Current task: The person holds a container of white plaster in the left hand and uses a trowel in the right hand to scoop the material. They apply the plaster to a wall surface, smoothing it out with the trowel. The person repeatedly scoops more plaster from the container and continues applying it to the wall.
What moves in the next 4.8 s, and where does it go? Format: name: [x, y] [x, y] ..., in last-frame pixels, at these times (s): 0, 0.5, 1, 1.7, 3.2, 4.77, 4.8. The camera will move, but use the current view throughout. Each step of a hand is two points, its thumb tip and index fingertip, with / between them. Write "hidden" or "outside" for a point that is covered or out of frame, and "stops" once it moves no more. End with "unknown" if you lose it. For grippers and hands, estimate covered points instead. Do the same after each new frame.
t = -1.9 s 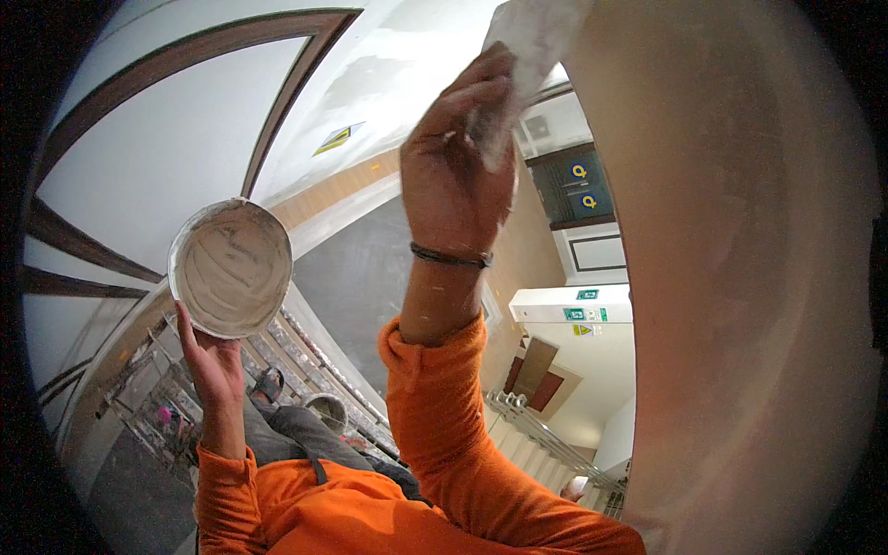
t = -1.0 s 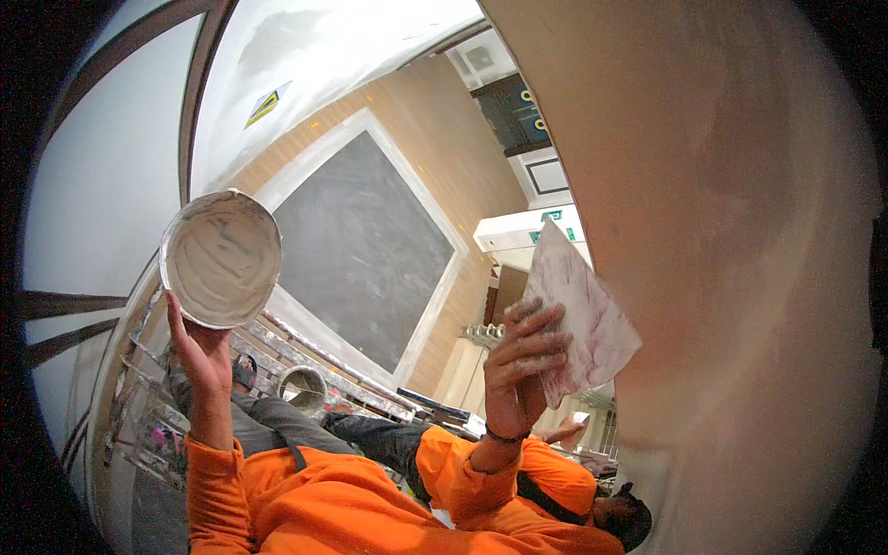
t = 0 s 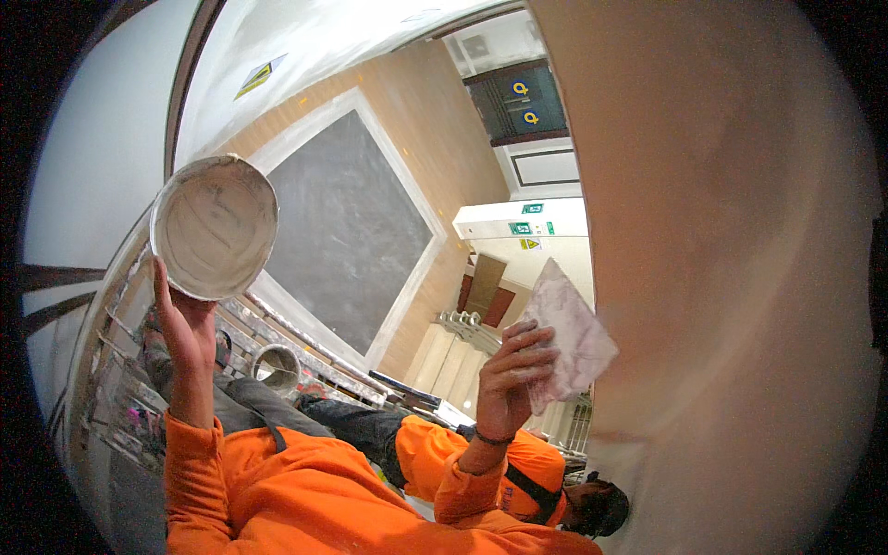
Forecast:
round plaster container: [214, 228] [200, 237] [135, 249] [176, 278] [173, 184] [208, 247] [215, 251]
flat plaster-covered trowel blade: [566, 336] [368, 140] outside [416, 297] [222, 228] [240, 292] [240, 298]
left hand: [155, 265]/[171, 247] [140, 275]/[163, 252] [90, 303]/[105, 276] [135, 305]/[150, 288] [130, 221]/[140, 209] [174, 250]/[172, 232] [181, 251]/[177, 233]
right hand: [548, 354]/[536, 320] [360, 186]/[350, 161] outside [427, 325]/[416, 303] [220, 260]/[215, 231] [290, 317]/[257, 300] [290, 312]/[256, 297]

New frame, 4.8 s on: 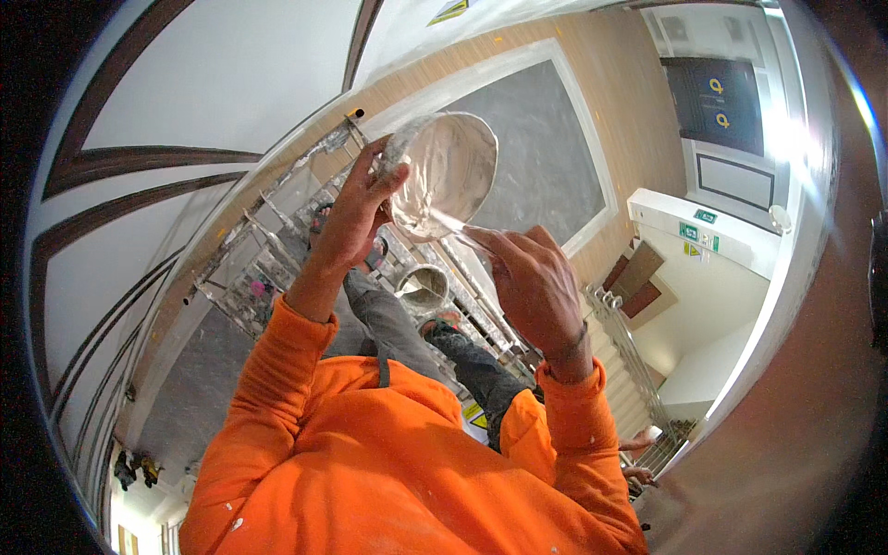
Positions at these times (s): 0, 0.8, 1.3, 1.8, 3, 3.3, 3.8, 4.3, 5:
round plaster container: [440, 175] [484, 196] [522, 223] [551, 219] [582, 289] [526, 261] [423, 224] [451, 273] [547, 293]
flat plaster-covered trowel blade: [461, 232] [503, 271] [504, 296] [563, 308] [703, 327] [675, 333] [653, 358] [677, 403] [676, 447]
left hand: [405, 167]/[396, 142] [449, 191]/[441, 170] [488, 238]/[478, 201] [502, 221]/[513, 208] [552, 268]/[557, 250] [488, 231]/[500, 227] [428, 196]/[439, 200] [485, 266]/[479, 235] [538, 320]/[526, 284]
right hand: [505, 261]/[479, 238] [528, 271]/[525, 243] [537, 286]/[523, 266] [588, 352]/[583, 339] [674, 386]/[692, 354] [652, 382]/[672, 360] [644, 368]/[648, 358] [669, 412]/[679, 393] [666, 452]/[673, 446]

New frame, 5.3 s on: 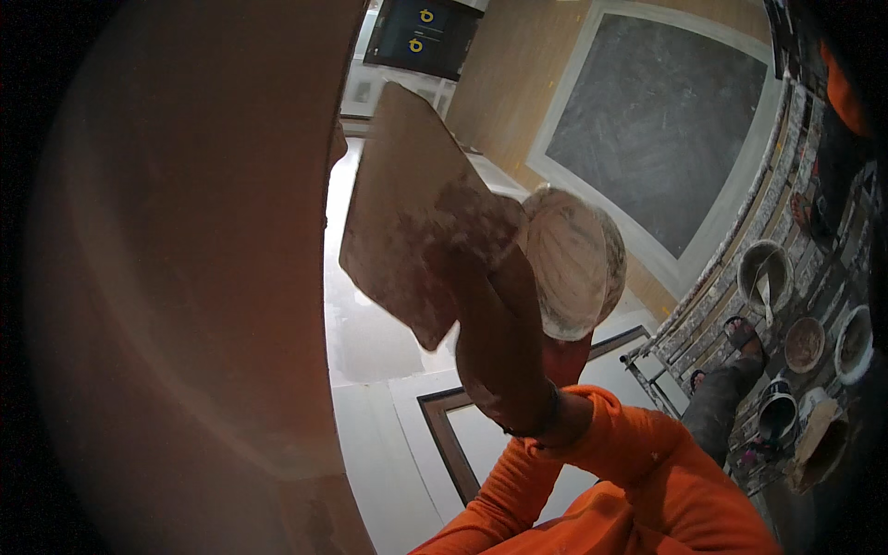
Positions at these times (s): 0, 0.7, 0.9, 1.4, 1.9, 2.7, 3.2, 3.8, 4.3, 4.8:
round plaster container: [570, 262] [544, 290] [550, 293] [535, 338] [525, 352] [566, 350] [530, 356] [518, 360] [517, 367] [518, 349]
flat plaster-covered trowel blade: [419, 215] [351, 238] [423, 231] [396, 292] [356, 314] [430, 253] [379, 309] [367, 297] [361, 340] [371, 250]
left hand: [599, 312]/[553, 280] [501, 326]/[528, 298] [527, 337]/[529, 312] [520, 404]/[548, 386] [499, 416]/[528, 397] [505, 390]/[539, 373] [492, 392]/[524, 367] [486, 403]/[507, 379] stops
right hand: [437, 252]/[430, 215] [331, 293]/[343, 203] [454, 290]/[448, 244] [418, 341]/[402, 305] [352, 378]/[355, 302] [466, 325]/[473, 290] [401, 340]/[383, 302] [400, 328]/[375, 289] [387, 367]/[363, 334] [380, 284]/[368, 236]

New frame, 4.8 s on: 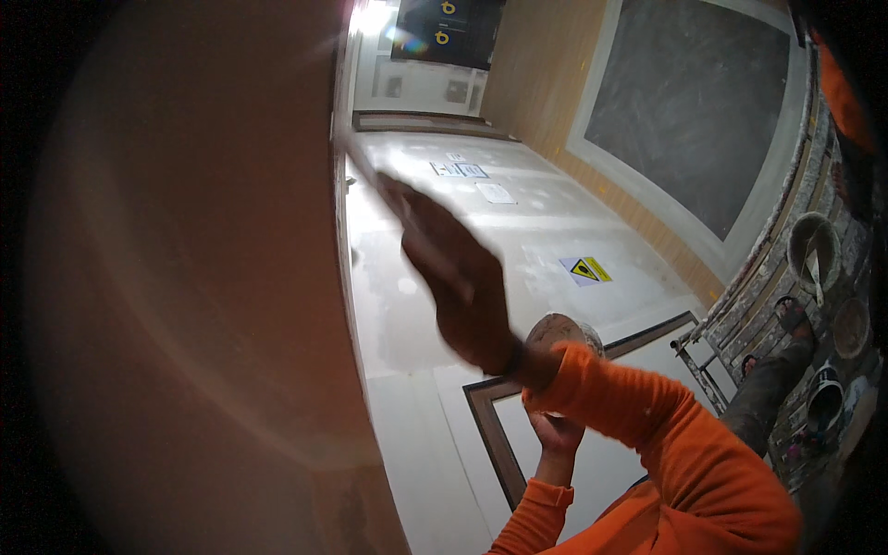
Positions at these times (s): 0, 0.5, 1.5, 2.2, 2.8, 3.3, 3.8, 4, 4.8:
round plaster container: [562, 337] [567, 335] hidden [577, 316] [582, 301] [568, 331] [609, 331] [621, 337] [618, 252]
flat plaster-covered trowel blade: [395, 208] [369, 226] [544, 325] [698, 380] [612, 354] [678, 324] [630, 348] [625, 348] [535, 288]
left hand: [528, 396]/[553, 369] [527, 389]/[556, 366] [540, 363]/[572, 339] [539, 356]/[558, 327] [582, 379]/[579, 348] [535, 379]/[544, 343] [572, 362]/[579, 333] [588, 362]/[601, 339] [545, 345]/[575, 306]
right hand: [408, 248]/[392, 193] [363, 250]/[360, 171] [570, 362]/[571, 333] [717, 360]/[719, 337] [617, 399]/[599, 387] [690, 352]/[662, 339] [658, 364]/[658, 353] [651, 363]/[657, 351] [566, 350]/[566, 293]

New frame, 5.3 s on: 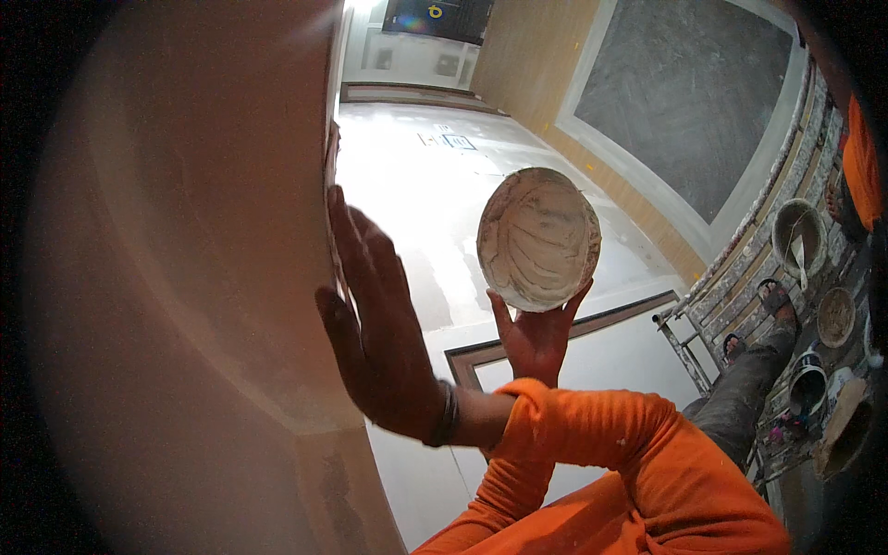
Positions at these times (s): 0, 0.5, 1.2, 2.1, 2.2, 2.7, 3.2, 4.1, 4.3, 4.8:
round plaster container: [538, 239] [547, 250] [535, 329] [527, 345] [529, 342] [538, 338] [537, 342] [525, 364] [521, 364] [522, 337]
flat plaster-covered trowel blade: [337, 243] [402, 153] [343, 231] [388, 304] [412, 254] [408, 226] [386, 261] [399, 110] [374, 152] [405, 231]
left hand: [488, 293]/[527, 257] [506, 317]/[541, 287] [505, 374]/[534, 356] [490, 391]/[515, 366] [493, 395]/[520, 369] [499, 391]/[527, 370] [498, 388]/[529, 369] [495, 390]/[526, 369] [493, 387]/[524, 366] [487, 387]/[515, 369]
right hand: [320, 286]/[343, 199] [434, 202]/[428, 166] [349, 273]/[355, 212] [416, 328]/[393, 305] [418, 283]/[410, 244] [426, 263]/[424, 250] [399, 293]/[395, 259] [412, 156]/[405, 116] [393, 186]/[377, 145] [416, 266]/[403, 228]

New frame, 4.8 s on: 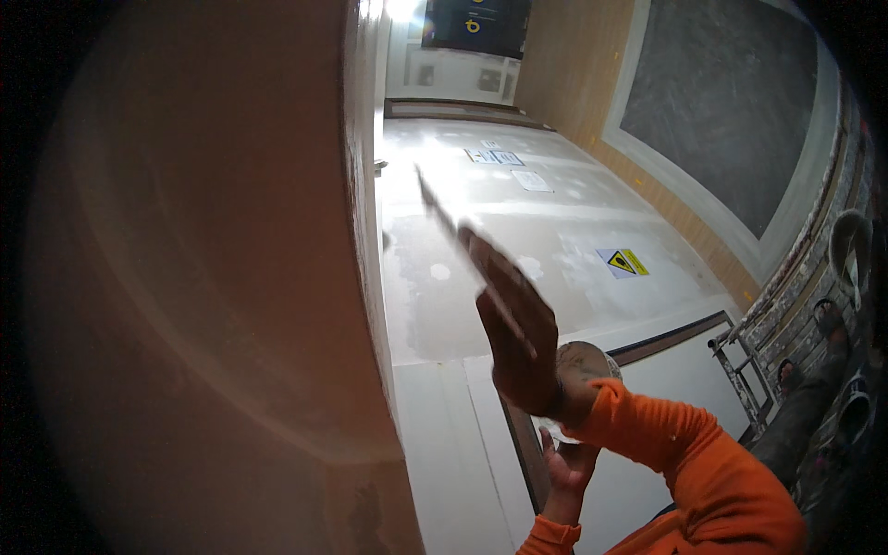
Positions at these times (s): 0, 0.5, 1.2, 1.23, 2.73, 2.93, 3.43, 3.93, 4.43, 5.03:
round plaster container: [584, 372] [584, 402] [581, 387] [579, 387] [581, 396] [585, 382] [591, 382] [583, 394] [587, 390] [579, 382]
flat plaster-covered trowel blade: [469, 257] [491, 168] [456, 316] [456, 305] [433, 411] [458, 281] [465, 276] [415, 342] [381, 339] [397, 277]
left hand: [544, 426]/[574, 406] [558, 426]/[587, 403] [580, 440]/[577, 411] [581, 440]/[575, 413] [549, 437]/[573, 420] [547, 433]/[575, 414] [543, 437]/[574, 416] [550, 448]/[579, 422] [543, 438]/[578, 416] [540, 434]/[572, 412]
right hand: [481, 300]/[468, 253] [508, 239]/[495, 189] [474, 346]/[453, 318] [463, 342]/[443, 309] [456, 430]/[436, 399] [464, 338]/[446, 291] [485, 333]/[472, 296] [444, 367]/[419, 336] [402, 381]/[385, 326] [425, 313]/[404, 271]

